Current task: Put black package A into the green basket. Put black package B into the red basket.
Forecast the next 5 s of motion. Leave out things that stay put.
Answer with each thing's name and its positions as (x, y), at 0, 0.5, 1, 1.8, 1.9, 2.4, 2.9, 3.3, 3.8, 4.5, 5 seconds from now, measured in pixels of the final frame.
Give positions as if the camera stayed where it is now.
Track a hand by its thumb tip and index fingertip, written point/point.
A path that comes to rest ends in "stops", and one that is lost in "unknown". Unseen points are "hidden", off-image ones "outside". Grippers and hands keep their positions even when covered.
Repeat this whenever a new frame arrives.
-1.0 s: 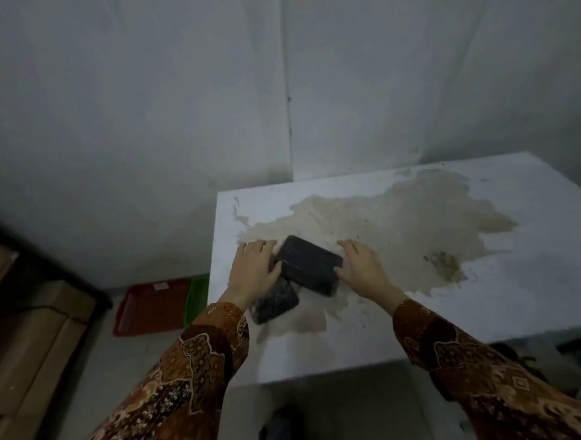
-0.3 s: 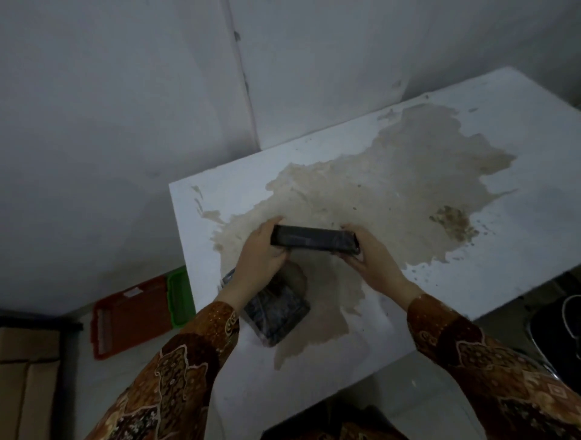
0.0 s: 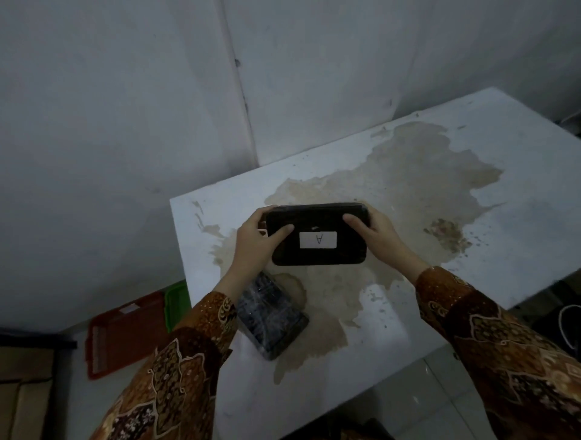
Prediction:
black wrapped package labeled A: (318, 236) (332, 271) (338, 291) (290, 294) (261, 315) (71, 368) (145, 331) (196, 306) (194, 307) (189, 312) (184, 318)
left hand: (289, 224)/(279, 209) (311, 243)/(308, 229) (307, 271)/(289, 263) (253, 291)/(240, 284) (226, 321)/(211, 307) (35, 389)/(35, 376) (122, 344)/(121, 339) (182, 313)/(184, 310) (182, 318)/(184, 314) (105, 323)/(112, 307) (234, 311)/(227, 280)
right hand: (344, 214)/(341, 210) (343, 261)/(340, 245) (355, 283)/(355, 276) (324, 270)/(318, 265) (296, 286)/(290, 277) (117, 345)/(134, 332) (173, 323)/(176, 318) (208, 305)/(214, 301) (206, 308)/(212, 302) (146, 343)/(151, 323) (281, 327)/(312, 310)

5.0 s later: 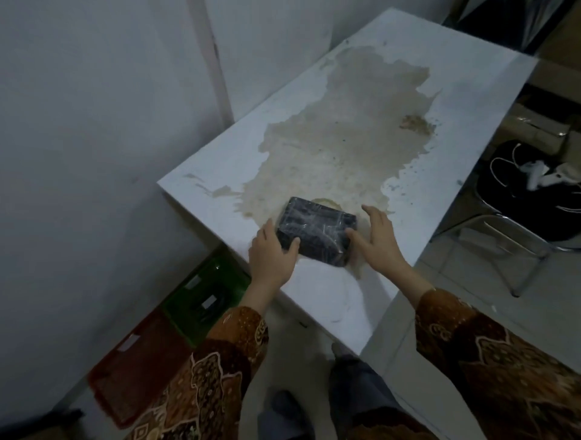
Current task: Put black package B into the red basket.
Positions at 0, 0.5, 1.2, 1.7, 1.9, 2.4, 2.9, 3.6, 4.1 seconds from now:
black wrapped package labeled B: (316, 231) (333, 221) (327, 195) (325, 192) (347, 212) (325, 165) (336, 157) (191, 313) (93, 400)
left hand: (298, 238)/(272, 220) (308, 201)/(303, 195) (284, 199)/(267, 181) (289, 193)/(274, 168) (310, 183)/(316, 151) (313, 167)/(292, 157) (280, 150)/(302, 151) (138, 344)/(129, 344) (38, 439)/(46, 433)
right hand: (347, 230)/(362, 209) (353, 210)/(355, 198) (370, 191)/(359, 172) (365, 180)/(359, 164) (355, 179)/(340, 175) (343, 156)/(334, 159) (367, 133)/(360, 127) (201, 283)/(205, 269) (108, 374)/(123, 364)

